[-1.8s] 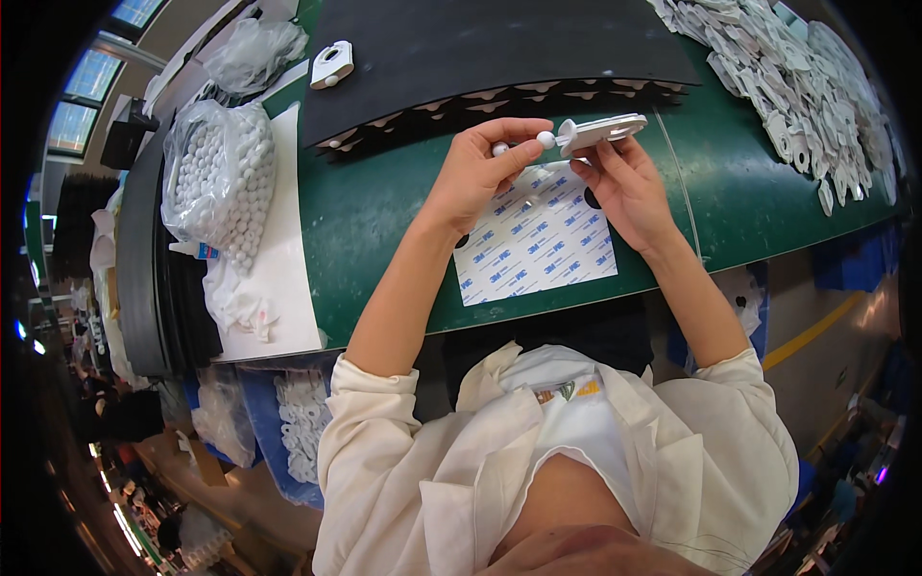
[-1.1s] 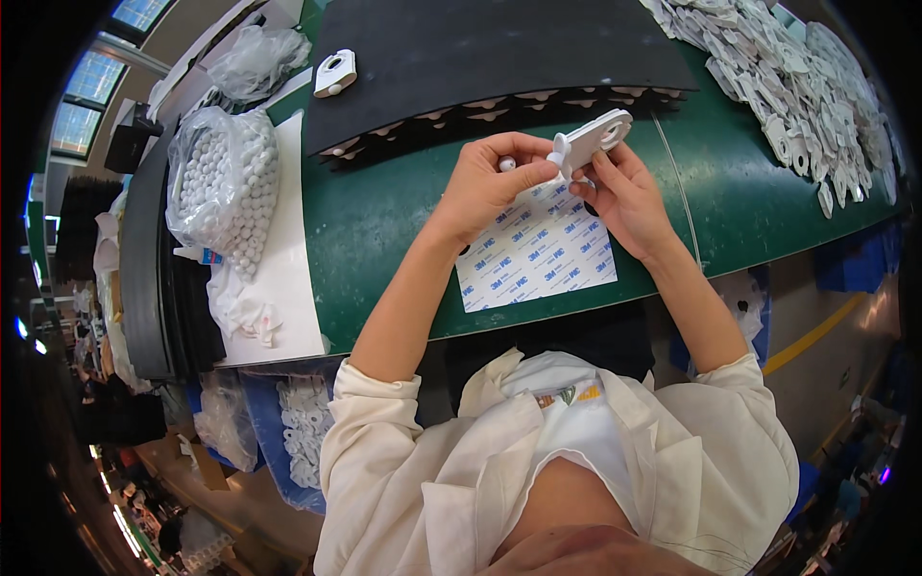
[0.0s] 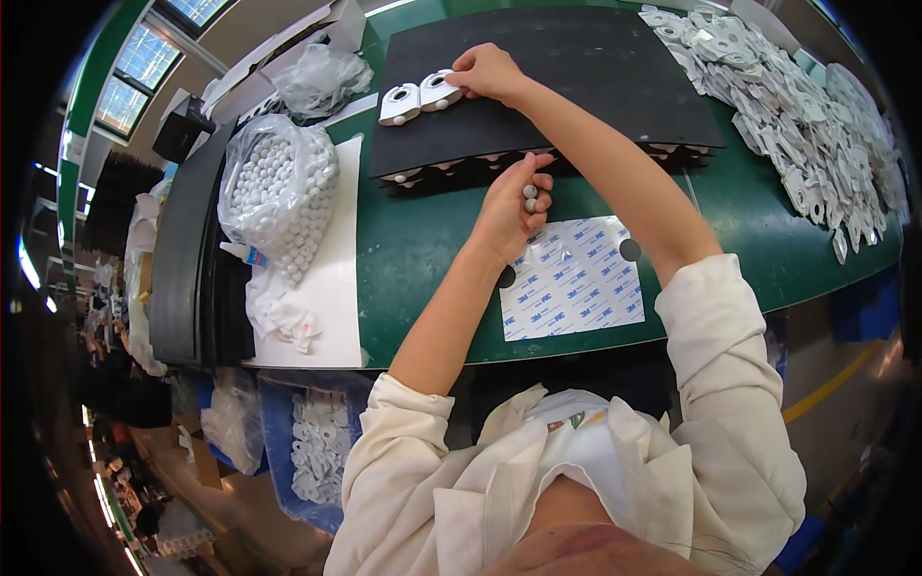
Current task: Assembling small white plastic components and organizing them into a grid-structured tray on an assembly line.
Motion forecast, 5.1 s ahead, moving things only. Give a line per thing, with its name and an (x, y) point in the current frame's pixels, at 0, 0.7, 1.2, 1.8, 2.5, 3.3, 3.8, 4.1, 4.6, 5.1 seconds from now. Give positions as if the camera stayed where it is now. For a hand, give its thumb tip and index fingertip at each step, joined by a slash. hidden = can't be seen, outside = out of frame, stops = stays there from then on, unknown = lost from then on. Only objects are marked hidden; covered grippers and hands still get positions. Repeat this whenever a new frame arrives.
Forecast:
white plastic plate with hole: hidden hidden hidden (773, 228) (777, 230) (713, 251) (583, 234) (578, 241) (568, 253) (639, 199)
small white ball: hidden hidden hidden hidden (525, 179) (565, 170) (563, 166) (560, 164) (559, 166) (579, 190)
left hand: (526, 154)/(547, 162) (534, 184)/(541, 165) (537, 182)/(544, 166) (517, 164)/(533, 167) (516, 152)/(540, 174) (558, 170)/(567, 171) (558, 171)/(561, 159) (554, 167)/(559, 164) (554, 171)/(558, 155) (580, 193)/(580, 178)
right hand: (448, 76)/(455, 74) (752, 106)/(784, 90) (760, 137)/(769, 114) (830, 197)/(842, 206) (792, 224)/(803, 213) (719, 262)/(728, 227) (605, 241)/(598, 235) (597, 242)/(591, 236) (594, 247)/(589, 238) (642, 209)/(630, 198)

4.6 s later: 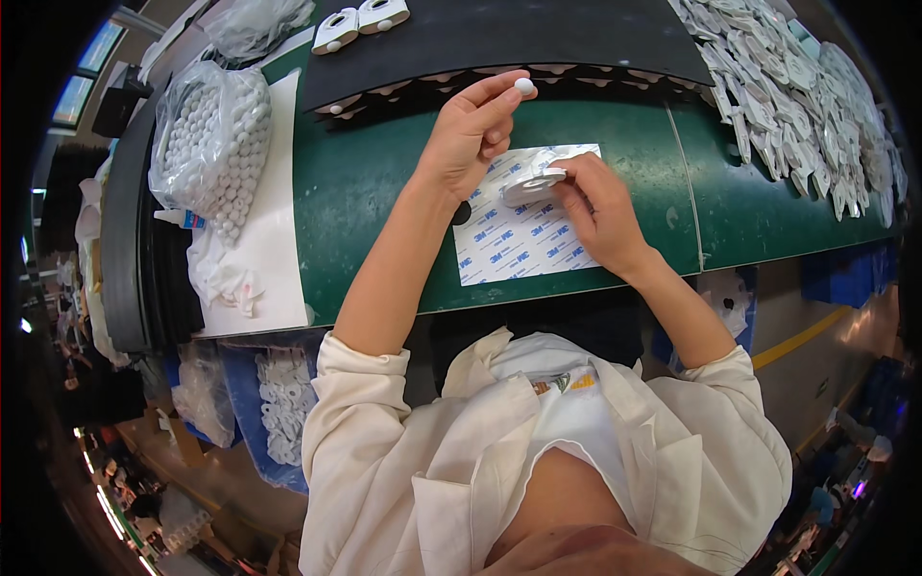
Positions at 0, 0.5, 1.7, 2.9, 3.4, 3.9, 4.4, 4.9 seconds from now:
white plastic plate with hole: (533, 186) (616, 131) (613, 132) outside outside outside stops
white plastic plate with hole: hidden hidden hidden hidden hidden hidden (740, 125) (712, 106)
small white ball: (524, 88) (547, 116) (561, 140) (466, 19) (451, 13) (432, 6) stops
small white ball: hidden hidden hidden hidden hidden (491, 115) (504, 104) (527, 93)
left hand: (519, 92)/(524, 76) (550, 118)/(549, 102) (567, 159)/(557, 133) (526, 83)/(527, 82) (514, 84)/(519, 89) (497, 113)/(504, 82) (494, 76)/(521, 99) (525, 93)/(527, 87)
right hand: (564, 180)/(559, 170) (621, 141)/(607, 127) (625, 140)/(608, 125) outside (352, 40)/(348, 22) outside (738, 126)/(747, 122) (736, 137)/(729, 121)

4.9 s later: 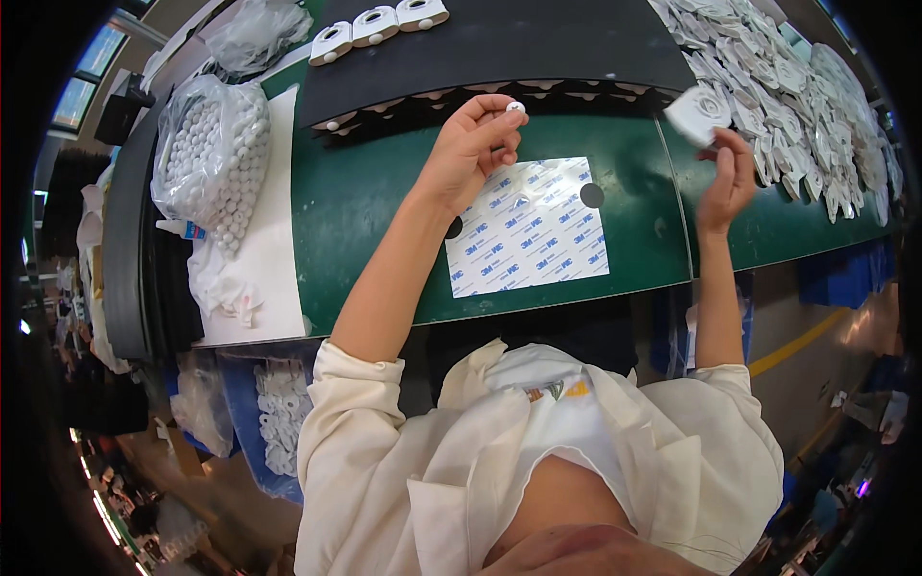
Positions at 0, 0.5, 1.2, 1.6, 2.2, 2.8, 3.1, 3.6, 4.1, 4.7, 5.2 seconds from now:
white plastic plate with hole: (699, 115) (523, 185) (527, 187) (577, 156) (598, 136) (597, 133) (592, 135) (575, 121) outside (472, 3) (472, 3)
small white ball: (516, 109) (516, 103) (514, 104) (527, 120) (547, 147) (549, 148) (548, 150) (549, 156) (485, 16) (477, 14) (477, 14)
left hand: (514, 110)/(516, 103) (510, 106)/(519, 97) (506, 106)/(516, 95) (525, 125)/(525, 108) (549, 152)/(544, 144) (551, 153)/(547, 146) (553, 157)/(546, 144) (561, 172)/(542, 145) (514, 104)/(504, 97) (214, 77)/(194, 78) (213, 126)/(210, 129)
right hand: (723, 145)/(716, 130) (551, 194)/(546, 178) (548, 194)/(544, 180) (579, 162)/(569, 147) (603, 146)/(585, 127) (602, 144)/(583, 129) (597, 144)/(579, 131) (582, 139)/(571, 113) outside (723, 100)/(729, 93) (706, 117)/(714, 117)

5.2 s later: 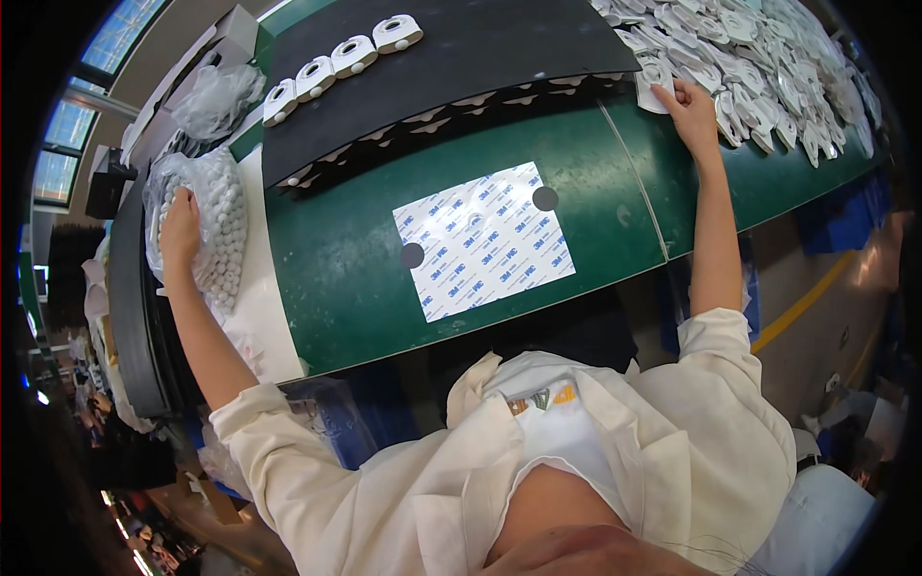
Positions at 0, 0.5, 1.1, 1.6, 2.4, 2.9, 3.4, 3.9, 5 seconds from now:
white plastic plate with hole: (654, 86) (670, 55) (482, 202) (486, 198) (536, 129) (532, 134) (519, 133) (489, 61) (435, 25)
small white ball: hidden hidden (447, 123) (451, 122) (479, 151) (485, 158) (495, 164) (479, 118) (443, 32)
left hand: (192, 194)/(191, 197) (149, 166)/(161, 162) (433, 120)/(448, 125) (441, 126)/(451, 115) (485, 160)/(480, 138) (493, 169)/(490, 146) (507, 179)/(496, 158) (485, 157)/(478, 138) (427, 122)/(452, 136)
right hand: (659, 89)/(668, 87) (672, 70)/(676, 64) (504, 204)/(499, 193) (508, 198)/(504, 190) (546, 139)/(529, 130) (542, 140)/(527, 133) (537, 145)/(518, 133) (515, 66)/(510, 41) (670, 96)/(662, 83)

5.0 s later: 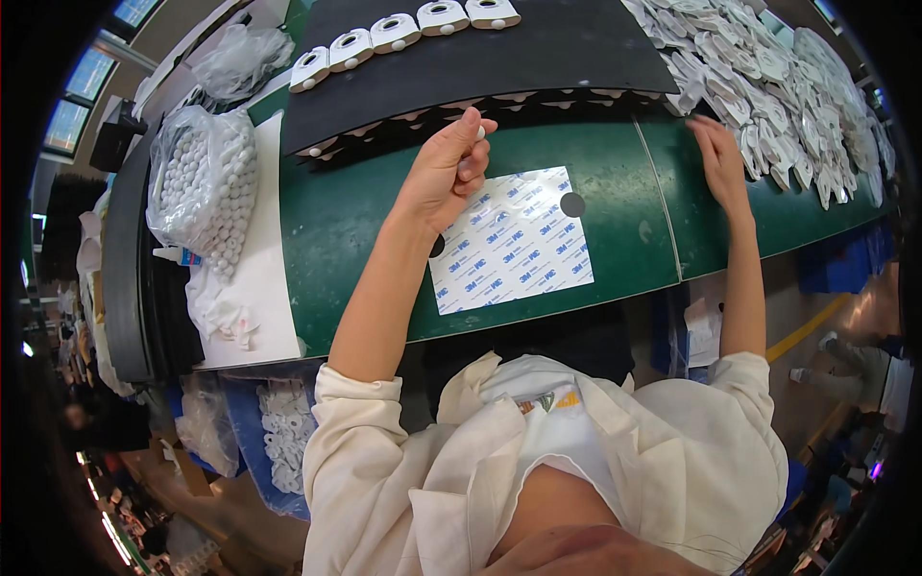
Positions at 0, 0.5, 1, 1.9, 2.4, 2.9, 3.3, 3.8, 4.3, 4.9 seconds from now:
white plastic plate with hole: hidden (707, 138) (681, 166) (513, 198) (504, 210) (582, 144) (582, 145) (575, 145) (563, 3) (543, 14)
small white ball: (478, 132) (498, 121) (487, 119) (488, 120) (482, 118) (529, 153) (533, 158) (532, 170) (571, 26) (549, 20)
small white ball: hidden hidden hidden hidden hidden hidden hidden hidden (479, 155) (479, 131)
left hand: (469, 110)/(489, 128) (494, 126)/(499, 113) (488, 117)/(500, 114) (488, 120)/(493, 106) (480, 114)/(498, 116) (529, 166)/(529, 143) (534, 174)/(534, 151) (539, 181)/(535, 148) (494, 137)/(496, 111) (472, 107)/(494, 124)
right hand: (701, 123)/(695, 110) (706, 132)/(724, 146) (704, 179)/(705, 165) (541, 203)/(537, 191) (538, 209)/(529, 192) (589, 155)/(575, 141) (584, 158)/(573, 142) (577, 162)/(566, 141) (580, 0)/outside (682, 65)/(680, 56)

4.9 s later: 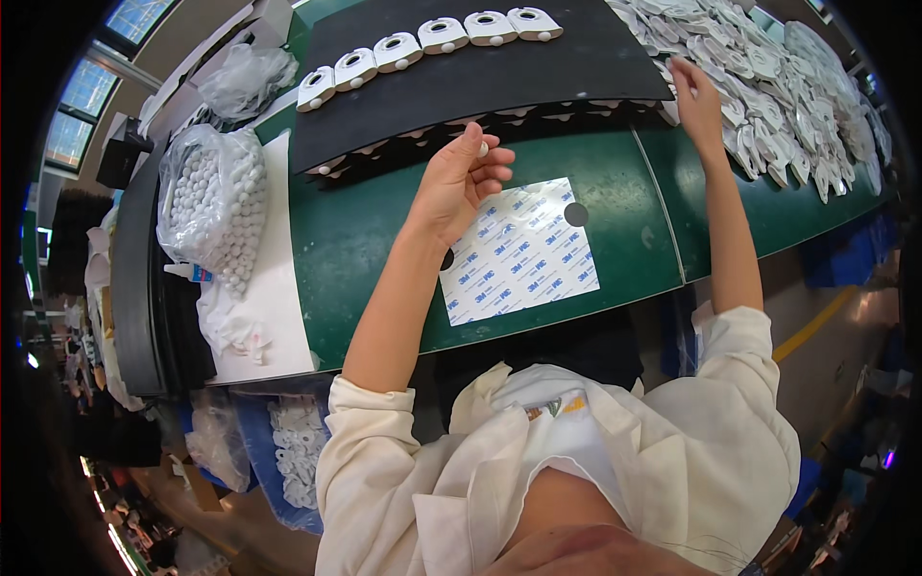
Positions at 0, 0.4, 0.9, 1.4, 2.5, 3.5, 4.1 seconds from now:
white plastic plate with hole: hidden (701, 162) (669, 196) (518, 207) (583, 160) (576, 159) (598, 35)
small white ball: (481, 148) (493, 145) (503, 134) (497, 132) (518, 154) (541, 177) (603, 65)
left hand: (473, 125)/(496, 141) (494, 136)/(503, 136) (496, 138)/(503, 131) (492, 136)/(499, 126) (517, 161)/(515, 137) (542, 190)/(528, 182) (454, 120)/(451, 119)
right hand: (674, 71)/(671, 61) (710, 164)/(718, 158) (684, 202)/(680, 181) (542, 211)/(537, 203) (586, 168)/(572, 155) (587, 171)/(571, 154) (613, 35)/(613, 26)

